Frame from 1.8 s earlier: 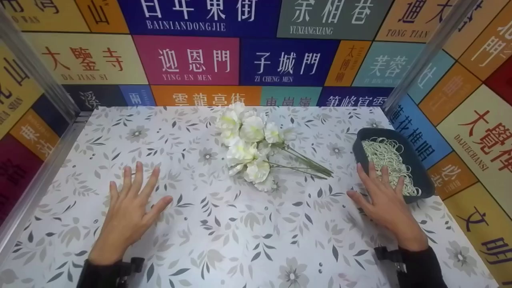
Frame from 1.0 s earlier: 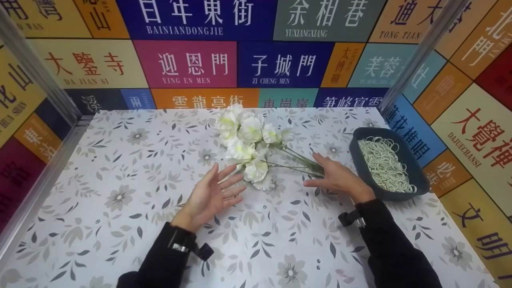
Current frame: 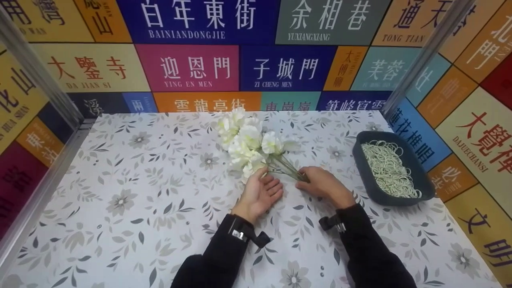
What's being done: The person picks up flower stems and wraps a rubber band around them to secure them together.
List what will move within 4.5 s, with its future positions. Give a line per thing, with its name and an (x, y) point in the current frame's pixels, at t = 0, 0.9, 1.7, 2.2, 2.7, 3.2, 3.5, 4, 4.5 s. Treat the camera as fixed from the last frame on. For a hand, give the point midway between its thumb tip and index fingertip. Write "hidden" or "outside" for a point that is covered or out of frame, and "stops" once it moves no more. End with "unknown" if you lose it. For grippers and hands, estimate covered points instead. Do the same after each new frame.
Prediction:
bunch of white flowers: (258, 150) (228, 166) (207, 155) (205, 154) (202, 156) (194, 150) (188, 152) (182, 158) (182, 158)
left hand: (275, 170) (268, 160) (239, 162) (239, 153) (232, 157) (229, 154) (222, 153) (215, 154) (216, 154)
right hand: (302, 178) (283, 179) (272, 193) (269, 192) (269, 191) (268, 192) (287, 174) (371, 146) (389, 163)

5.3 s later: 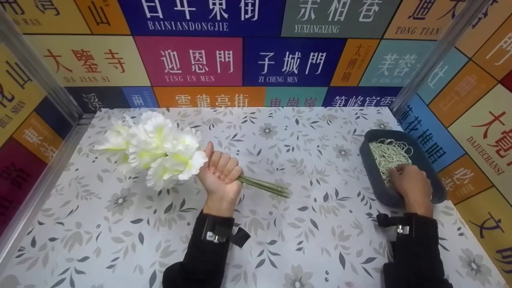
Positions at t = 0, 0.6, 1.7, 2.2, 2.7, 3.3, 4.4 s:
bunch of white flowers: (181, 160) (180, 159) (188, 158) (199, 158) (206, 158) (212, 157) (208, 159)
pale rubber band: hidden (380, 157) (293, 193) (288, 194) (286, 195) (284, 194) (279, 195)
left hand: (217, 153) (217, 154) (224, 154) (234, 156) (241, 158) (247, 158) (240, 158)
right hand: (395, 166) (384, 150) (299, 185) (294, 188) (292, 190) (291, 187) (279, 196)

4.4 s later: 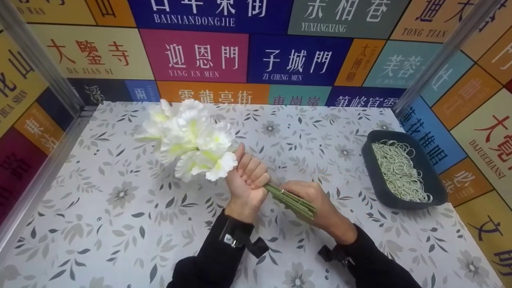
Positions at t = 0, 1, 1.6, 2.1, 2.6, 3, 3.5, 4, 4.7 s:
bunch of white flowers: (213, 154) (192, 155) (223, 152) (207, 160) (193, 164) (194, 163) (203, 156) (209, 155) (209, 160)
pale rubber band: (282, 193) (273, 194) (287, 192) (275, 196) (262, 195) (267, 195) (279, 190) (284, 191) (278, 193)
left hand: (245, 155) (229, 152) (255, 156) (238, 156) (223, 156) (226, 157) (240, 156) (247, 156) (238, 156)
right hand: (283, 194) (285, 200) (294, 175) (271, 204) (266, 216) (275, 213) (293, 187) (299, 180) (288, 191)

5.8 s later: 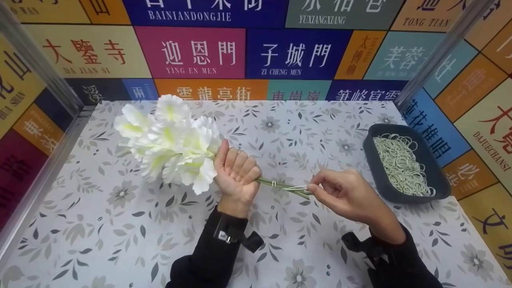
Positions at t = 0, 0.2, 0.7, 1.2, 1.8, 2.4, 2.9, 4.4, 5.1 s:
bunch of white flowers: (198, 158) (195, 157) (197, 156) (198, 156) (213, 155) (201, 158) (201, 155) (233, 129) (297, 99)
pale rubber band: (286, 186) (283, 186) (287, 186) (283, 192) (288, 199) (280, 188) (278, 191) (273, 207) (290, 186)
left hand: (230, 152) (228, 151) (230, 151) (230, 151) (244, 155) (236, 154) (237, 152) (264, 153) (301, 152)
right hand: (316, 188) (316, 190) (320, 186) (310, 193) (293, 193) (300, 173) (283, 196) (281, 213) (295, 193)

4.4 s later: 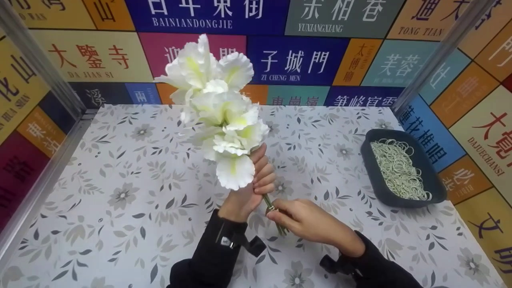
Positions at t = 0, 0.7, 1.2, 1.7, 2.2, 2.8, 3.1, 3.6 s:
bunch of white flowers: (234, 132) (295, 104) (293, 111) (289, 121) (284, 134) (278, 147) stops
pale rubber band: (271, 209) (289, 188) (287, 187) (286, 187) (284, 191) (284, 196) stops
left hand: (263, 155) (300, 155) (294, 153) (292, 155) (289, 164) (285, 170) stops
right hand: (279, 215) (293, 195) (289, 193) (290, 193) (286, 189) (291, 198) stops

